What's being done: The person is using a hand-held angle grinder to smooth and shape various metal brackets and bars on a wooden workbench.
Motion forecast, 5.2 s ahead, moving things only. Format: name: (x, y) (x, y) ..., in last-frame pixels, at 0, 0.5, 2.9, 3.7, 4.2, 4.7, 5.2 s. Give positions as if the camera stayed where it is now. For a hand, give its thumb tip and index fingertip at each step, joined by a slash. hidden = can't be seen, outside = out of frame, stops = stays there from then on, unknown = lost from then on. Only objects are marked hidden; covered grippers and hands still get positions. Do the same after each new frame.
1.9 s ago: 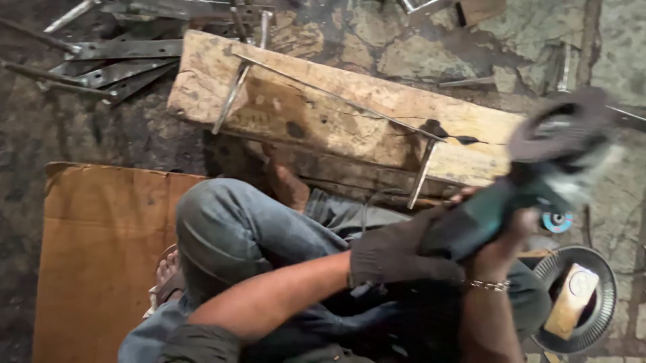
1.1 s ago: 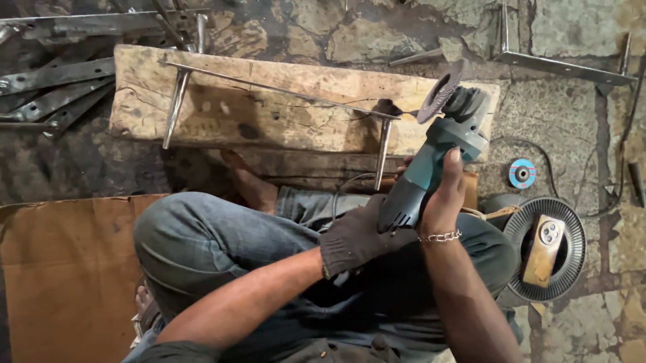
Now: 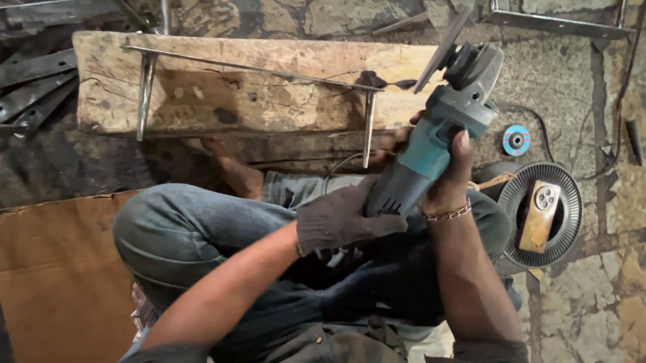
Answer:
teal angle grinder: (436, 136) (514, 103) hidden hidden (420, 93) (410, 95) (462, 66)
flat steel bracket with two rods: (255, 70) (243, 77) (263, 78) (254, 78) (261, 84) (261, 82) (274, 69)
left hand: (404, 227)/(385, 180) (271, 83)/(257, 48) (270, 57)/(221, 25) (255, 58)/(206, 29) (263, 59)/(213, 31) (255, 54)/(211, 19) (161, 96)/(159, 99)
right hand: (471, 136)/(418, 120) (545, 97)/(510, 92) unknown

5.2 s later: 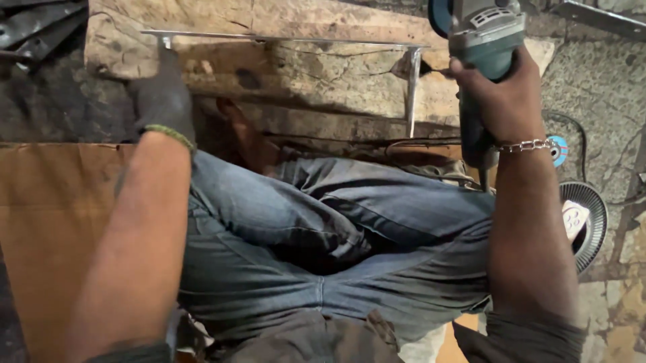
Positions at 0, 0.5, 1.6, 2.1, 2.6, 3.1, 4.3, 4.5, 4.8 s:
teal angle grinder: (485, 61) (478, 54) (434, 37) (381, 87) (498, 60) (450, 80) (388, 90) (380, 84) (345, 81)
flat steel bracket with two rods: (288, 39) (349, 26) (362, 25) (367, 24) (368, 36) (321, 61) (310, 60) (307, 59) (301, 50)
left hand: (165, 48)/(161, 52) (262, 105)/(260, 96) (248, 109)/(254, 116) (252, 108)/(231, 108) (246, 87)/(264, 102) (208, 79)/(216, 85) (190, 25)/(210, 45) (193, 18)/(214, 49) (179, 32)/(218, 56)
right hand: (456, 70)/(478, 46) (449, 67)/(469, 45) (406, 44)/(421, 40) (362, 109)/(387, 83) (481, 37)/(483, 52) (428, 78)/(440, 75) (366, 96)/(382, 92) (358, 85)/(373, 89) (323, 86)/(346, 79)

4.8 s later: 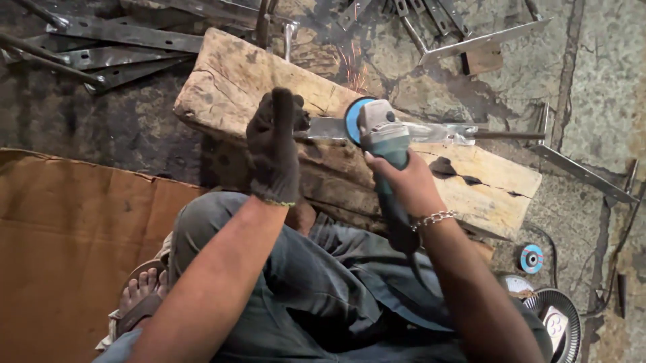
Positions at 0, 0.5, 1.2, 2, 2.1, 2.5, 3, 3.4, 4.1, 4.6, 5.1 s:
teal angle grinder: (388, 159) (413, 164) (397, 157) (428, 172) (438, 167) (464, 165) (430, 177) (403, 187) (463, 229) (481, 235) (467, 225)
flat steel bracket with two rods: (373, 131) (351, 130) (388, 129) (406, 140) (406, 142) (397, 146) (396, 144) (393, 147) (404, 156) (369, 130) (385, 156)
left hand: (278, 93)/(295, 116) (221, 103)/(269, 133) (223, 107)/(272, 145) (230, 82)/(266, 118) (234, 78)/(267, 118) (240, 83)/(269, 121) (237, 80)/(267, 118) (235, 82)/(265, 116) (250, 66)/(242, 72) (248, 92)/(205, 67) (267, 83)/(236, 52)
right hand: (372, 160)/(385, 157) (396, 155)/(399, 161) (381, 150)/(384, 157) (413, 165)/(417, 171) (421, 163)/(425, 171) (442, 169)/(453, 168) (415, 172)/(419, 180) (390, 186)/(401, 183) (469, 219)/(452, 216) (493, 228)/(472, 220) (470, 212)/(457, 212)

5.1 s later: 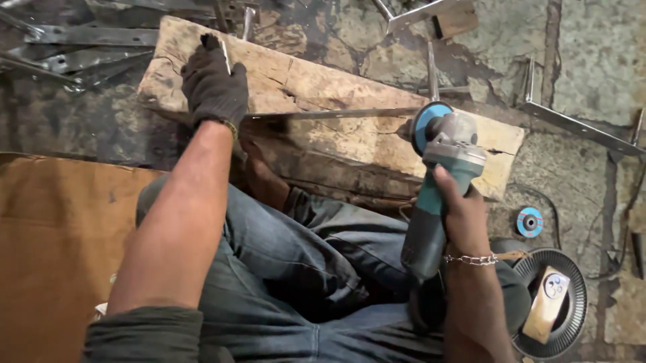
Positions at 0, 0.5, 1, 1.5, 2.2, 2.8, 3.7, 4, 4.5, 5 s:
teal angle grinder: (440, 187) (401, 162) (322, 148) (351, 151) (453, 195) (433, 186) (440, 192) (436, 192) (424, 191) (430, 188)
flat steel bracket with two rods: (333, 113) (272, 97) (272, 97) (272, 97) (304, 117) (304, 111) (297, 102) stops
left hand: (240, 64)/(206, 36) (153, 35)/(161, 40) (143, 58)/(141, 54) (161, 45)/(159, 31) (302, 121)/(318, 110) (309, 115)/(318, 98) (288, 105)/(303, 100) (294, 104)/(305, 100) stops
right hand: (441, 172)/(433, 176) (392, 150)/(394, 154) (304, 155)/(321, 147) (337, 144)/(348, 149) (472, 172)/(444, 182) (449, 163)/(423, 172) (457, 167)/(428, 176) (452, 166)/(422, 175) (437, 167)/(412, 178) (443, 165)/(416, 175)

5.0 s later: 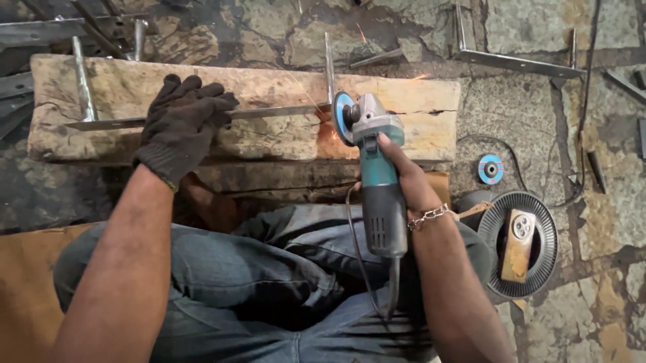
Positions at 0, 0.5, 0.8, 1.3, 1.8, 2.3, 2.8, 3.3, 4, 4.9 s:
teal angle grinder: (378, 166) (383, 166) (417, 158) (420, 157) (414, 153) (402, 163) (379, 173) (373, 171) (381, 169) (372, 172)
flat steel bracket with two rods: (210, 117) (207, 119) (200, 120) (190, 143) (182, 74) (214, 104) (218, 100) (215, 98) (220, 99) (224, 94)
left hand: (222, 120)/(228, 105) (239, 121)/(233, 118) (232, 116)/(233, 116) (250, 128)/(223, 132) (235, 67)/(245, 52) (249, 103)/(256, 86) (264, 102)/(254, 70) (259, 104)/(253, 75) stops
right hand: (383, 140)/(364, 156) (389, 145)/(372, 160) (435, 136)/(411, 144) (444, 136)/(415, 143) (437, 136)/(409, 145) (414, 144)/(395, 152) (385, 149)/(371, 163) (384, 141)/(362, 158) (393, 143)/(371, 158) (375, 147)/(364, 165)

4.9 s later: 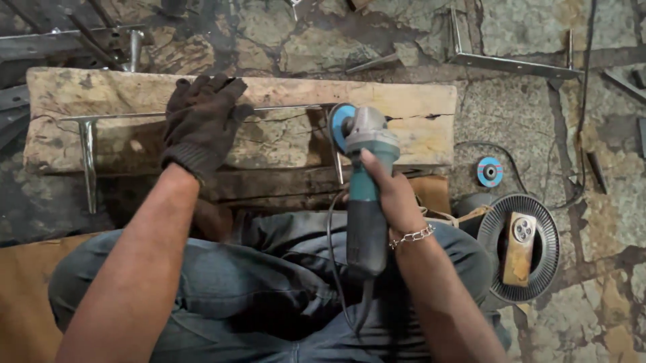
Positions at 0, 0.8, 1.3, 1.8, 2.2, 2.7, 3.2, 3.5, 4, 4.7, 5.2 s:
teal angle grinder: (366, 182) (363, 175) (378, 154) (285, 152) (343, 152) (419, 173) (426, 165) (446, 162) (446, 159) (405, 171) (387, 183)
flat steel bracket with two rods: (207, 112) (208, 114) (212, 113) (210, 114) (202, 114) (209, 116) (184, 51) (60, 10) (219, 139) (220, 138) (227, 139)
left hand: (249, 110)/(241, 85) (249, 109)/(240, 87) (187, 64)/(197, 59) (138, 44)/(167, 42) (133, 49)/(152, 47) (250, 118)/(235, 90) (181, 58)/(176, 40) outside (184, 126)/(201, 134) (196, 123)/(209, 149) (215, 126)/(218, 130)
right hand: (368, 156)/(358, 174) (362, 152)/(349, 167) (367, 141)/(371, 144) (264, 157)/(286, 148) (332, 139)/(340, 144) (432, 148)/(417, 155) (449, 157)/(415, 153) (476, 159)/(437, 141) (479, 158)/(438, 141) (418, 151)/(399, 156) (394, 160)/(377, 174)

